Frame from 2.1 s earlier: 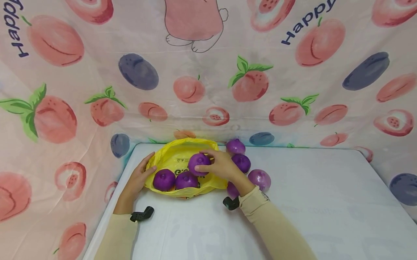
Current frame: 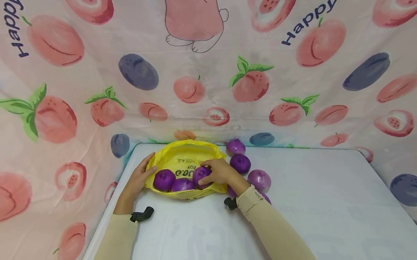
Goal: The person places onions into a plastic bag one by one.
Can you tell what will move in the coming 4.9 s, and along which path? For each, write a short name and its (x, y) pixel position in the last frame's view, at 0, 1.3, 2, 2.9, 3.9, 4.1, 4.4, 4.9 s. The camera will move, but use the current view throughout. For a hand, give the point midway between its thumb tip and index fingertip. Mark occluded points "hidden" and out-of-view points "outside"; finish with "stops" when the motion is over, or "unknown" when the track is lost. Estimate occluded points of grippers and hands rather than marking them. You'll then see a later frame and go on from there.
right hand: (201, 173) (210, 167) (227, 160) (256, 164) (263, 172) (264, 172) (262, 174) (262, 176)

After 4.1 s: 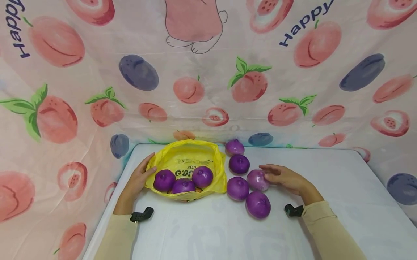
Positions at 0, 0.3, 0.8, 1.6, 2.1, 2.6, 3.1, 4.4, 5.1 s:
pale purple onion: (258, 181) (258, 180) (258, 180) (259, 180) (257, 178) (255, 175) (249, 172) (225, 160) (209, 161)
right hand: (263, 171) (261, 174) (261, 176) (261, 174) (258, 172) (255, 169) (250, 165) (225, 154) (209, 154)

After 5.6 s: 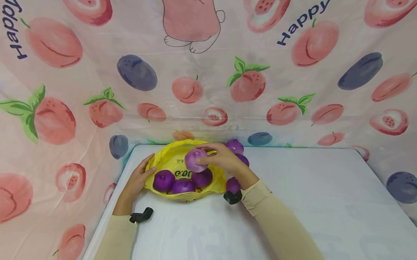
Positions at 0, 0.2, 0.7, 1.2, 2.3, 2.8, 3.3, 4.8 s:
pale purple onion: (196, 160) (192, 161) (187, 163) (184, 167) (183, 171) stops
right hand: (196, 154) (193, 154) (187, 157) (183, 161) (184, 165) (184, 167) (184, 167) (196, 153)

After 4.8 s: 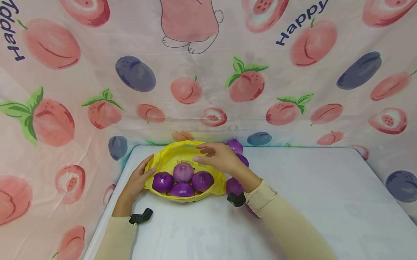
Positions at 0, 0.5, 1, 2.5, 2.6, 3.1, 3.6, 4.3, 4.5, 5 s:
right hand: (196, 153) (212, 149) (227, 151) (252, 175) (253, 177) (255, 186) (256, 193) (255, 198) stops

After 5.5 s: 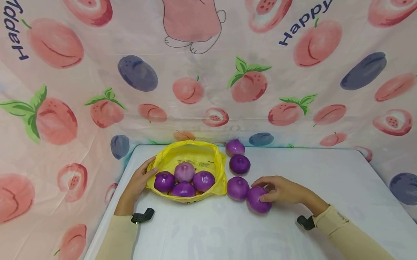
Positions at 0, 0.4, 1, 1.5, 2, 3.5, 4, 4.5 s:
large purple onion: (259, 199) (260, 193) (252, 185) (239, 176) (226, 166) (195, 160) stops
right hand: (257, 192) (256, 187) (247, 180) (234, 169) (222, 160) (194, 152) stops

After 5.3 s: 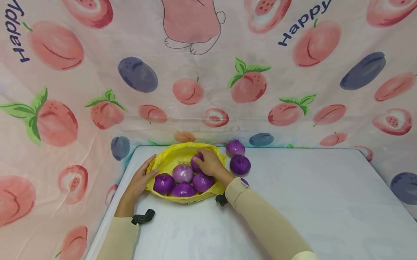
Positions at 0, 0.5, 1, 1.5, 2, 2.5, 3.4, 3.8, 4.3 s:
right hand: (197, 154) (194, 151) (202, 147) (226, 143) (237, 150) (240, 156) (239, 164) stops

